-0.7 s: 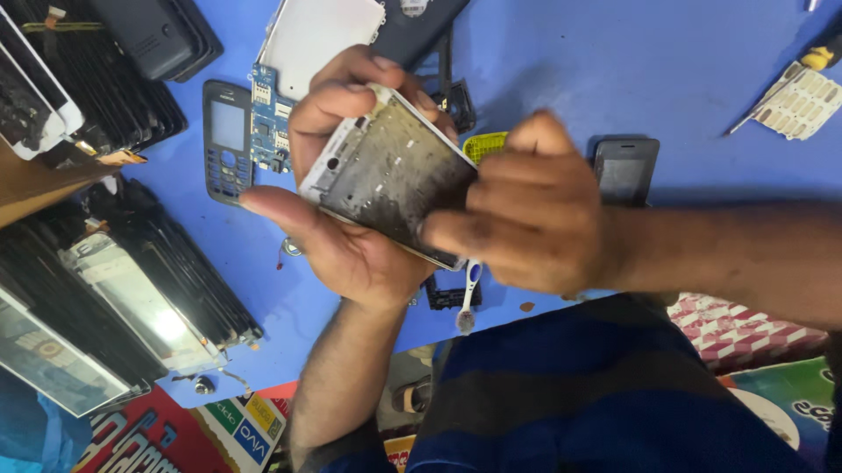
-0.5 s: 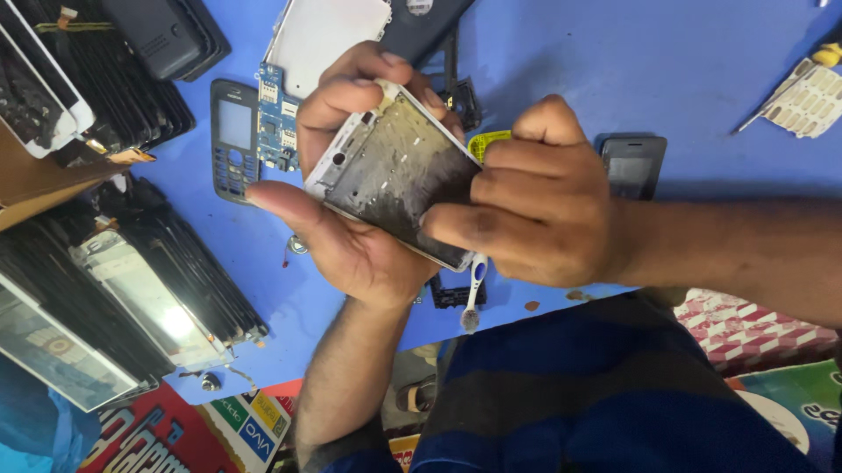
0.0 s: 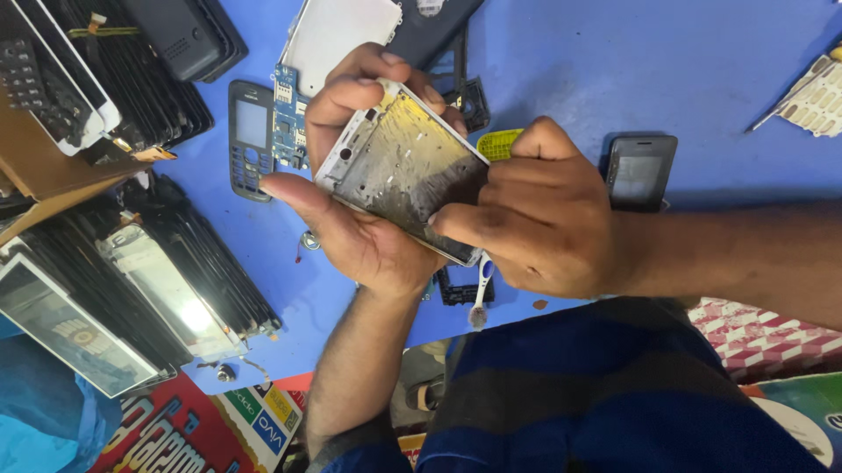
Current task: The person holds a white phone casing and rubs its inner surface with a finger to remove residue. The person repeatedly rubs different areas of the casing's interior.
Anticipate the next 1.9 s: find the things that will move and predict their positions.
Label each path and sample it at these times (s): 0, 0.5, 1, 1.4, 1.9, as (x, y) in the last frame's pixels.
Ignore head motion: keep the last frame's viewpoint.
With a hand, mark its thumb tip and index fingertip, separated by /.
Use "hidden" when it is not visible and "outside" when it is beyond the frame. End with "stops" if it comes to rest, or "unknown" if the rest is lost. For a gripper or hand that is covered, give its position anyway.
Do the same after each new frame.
white phone casing: (408, 172) (394, 169) (388, 165) (391, 169) (369, 167)
left hand: (260, 194)/(389, 130) (248, 209)/(374, 132) (242, 204)/(372, 130) (240, 196)/(377, 125) (217, 201)/(351, 125)
right hand: (464, 212)/(445, 222) (453, 223)/(441, 231) (452, 232)/(433, 241) (459, 233)/(442, 237) (446, 234)/(427, 242)

